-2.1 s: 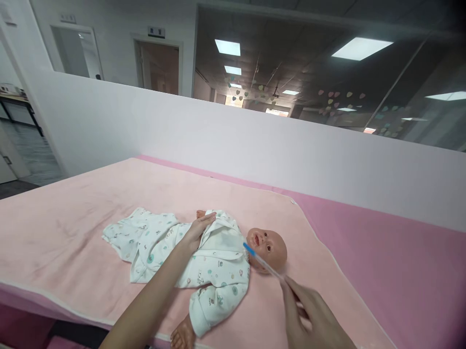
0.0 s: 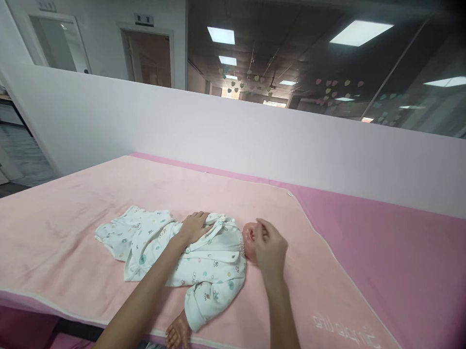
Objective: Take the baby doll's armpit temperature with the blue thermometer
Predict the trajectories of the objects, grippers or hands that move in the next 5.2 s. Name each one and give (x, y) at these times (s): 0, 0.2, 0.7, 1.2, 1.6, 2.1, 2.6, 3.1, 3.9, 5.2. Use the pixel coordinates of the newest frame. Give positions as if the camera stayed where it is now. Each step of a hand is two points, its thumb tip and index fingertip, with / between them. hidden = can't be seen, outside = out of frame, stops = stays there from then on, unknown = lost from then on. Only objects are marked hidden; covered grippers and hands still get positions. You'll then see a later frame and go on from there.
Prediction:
left hand: (215, 225)/(212, 218) (217, 233)/(214, 212) (215, 242)/(214, 211) (217, 230)/(214, 213) (217, 230)/(214, 213) stops
right hand: (261, 225)/(256, 220) (249, 240)/(243, 238) (227, 240)/(223, 245) (232, 265)/(230, 247) (241, 244)/(234, 240) (270, 220)/(263, 222) (270, 228)/(263, 226) (271, 230)/(272, 211) (270, 232)/(261, 231) (263, 235)/(255, 231)

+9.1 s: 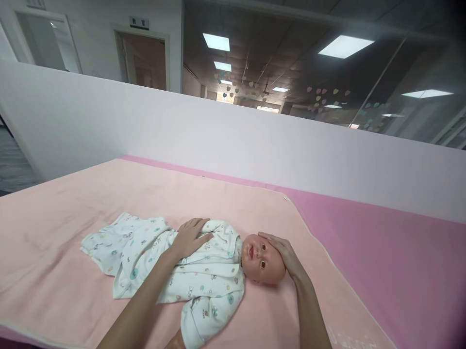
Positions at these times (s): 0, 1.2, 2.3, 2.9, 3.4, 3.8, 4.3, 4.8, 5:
blue-tipped glass thermometer: hidden hidden hidden (241, 261) (219, 261) (213, 267) stops
left hand: (211, 234)/(212, 221) (214, 223)/(216, 232) (220, 235)/(225, 237) (224, 250)/(227, 252) (197, 258)/(200, 248) (187, 256)/(187, 262) (178, 254)/(180, 257) (176, 252)/(171, 274) (175, 254)/(169, 277)
right hand: (268, 237)/(260, 235) (218, 253)/(213, 246) unknown

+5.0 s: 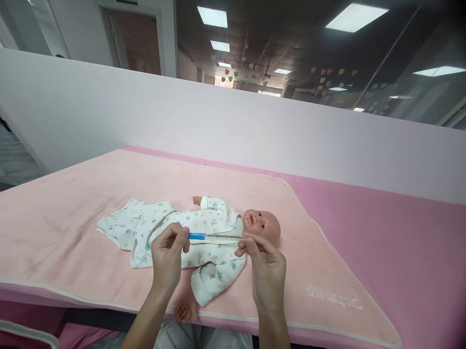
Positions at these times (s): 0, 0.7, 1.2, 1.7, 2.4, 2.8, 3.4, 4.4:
blue-tipped glass thermometer: (216, 238) (225, 239) (275, 282) (274, 278) (273, 272) stops
left hand: (185, 226)/(181, 246) (197, 231)/(198, 243) (240, 246)/(244, 228) (232, 231)/(238, 225) (230, 229)/(236, 221) (230, 230)/(234, 226) stops
right hand: (247, 241)/(243, 235) (257, 244)/(255, 239) (281, 298)/(281, 294) (250, 249)/(248, 244) (235, 232)/(231, 227) stops

